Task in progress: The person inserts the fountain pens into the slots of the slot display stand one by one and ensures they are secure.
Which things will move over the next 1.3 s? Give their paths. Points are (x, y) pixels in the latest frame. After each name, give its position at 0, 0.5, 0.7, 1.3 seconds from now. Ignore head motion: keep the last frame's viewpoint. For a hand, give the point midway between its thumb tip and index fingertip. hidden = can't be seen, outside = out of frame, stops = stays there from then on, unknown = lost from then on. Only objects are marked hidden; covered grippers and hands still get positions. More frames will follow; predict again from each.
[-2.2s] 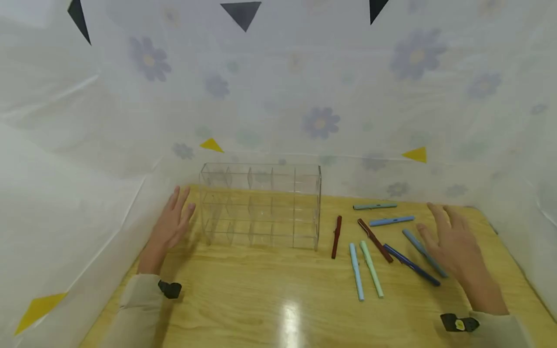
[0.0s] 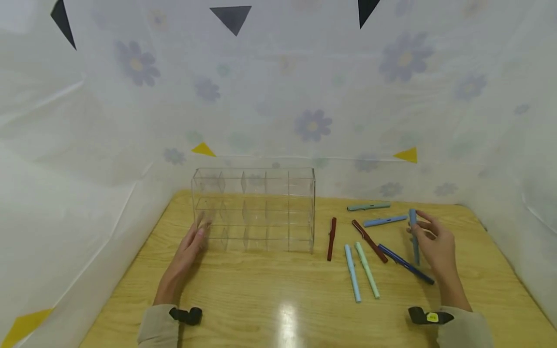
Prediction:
grey-blue fountain pen: (415, 237) (403, 233) (397, 231) (370, 219)
right hand: (417, 218) (411, 212) (406, 211) (383, 199)

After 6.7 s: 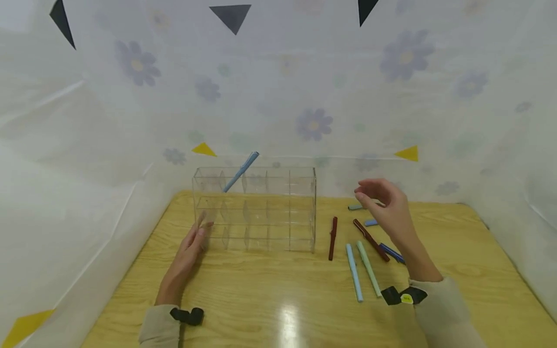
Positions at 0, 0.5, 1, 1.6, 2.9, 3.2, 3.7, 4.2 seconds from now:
dark blue fountain pen: (399, 257) (399, 257) (399, 257) (404, 262) (391, 242) (378, 230) (365, 208) (348, 183)
right hand: (361, 191) (383, 217) (393, 233) (392, 247) (391, 219) (385, 208) (379, 186) (364, 160)

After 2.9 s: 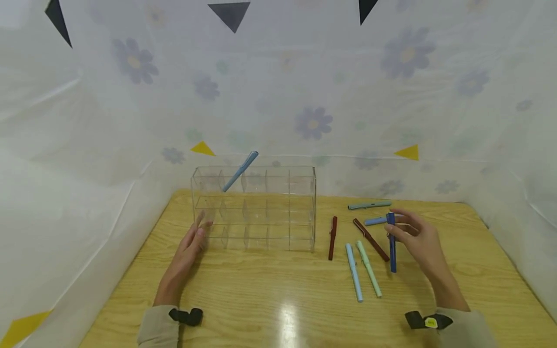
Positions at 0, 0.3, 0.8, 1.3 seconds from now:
dark blue fountain pen: (393, 243) (379, 230) (367, 208) (350, 183)
right hand: (391, 218) (385, 207) (380, 186) (365, 160)

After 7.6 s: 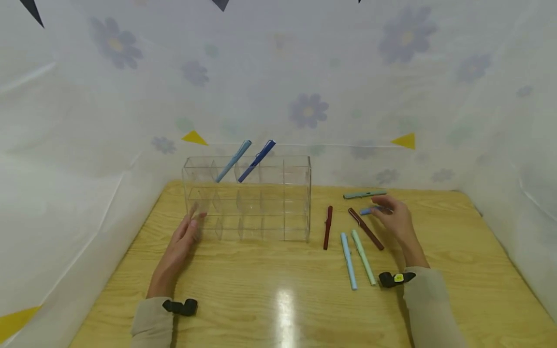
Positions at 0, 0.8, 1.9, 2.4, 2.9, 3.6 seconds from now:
cornflower blue fountain pen: (379, 209) (381, 214) (376, 205) (366, 201) (348, 173) (315, 136)
right hand: (375, 204) (375, 214) (385, 184) (377, 180) (363, 158) (334, 120)

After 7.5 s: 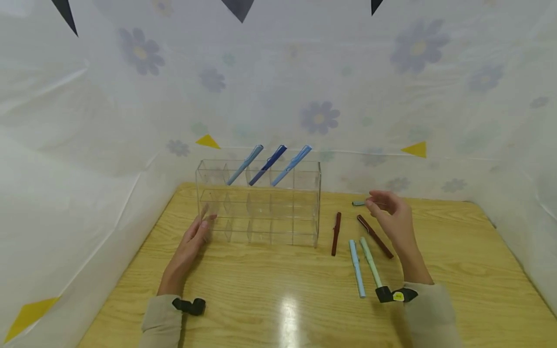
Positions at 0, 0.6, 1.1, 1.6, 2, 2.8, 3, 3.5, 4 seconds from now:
brown fountain pen: (375, 237) (375, 237) (374, 235) (376, 232) (378, 227) (361, 214) (355, 210) (329, 193) (298, 180)
right hand: (371, 199) (373, 215) (368, 225) (372, 221) (374, 209) (368, 193) (364, 189) (341, 174) (314, 162)

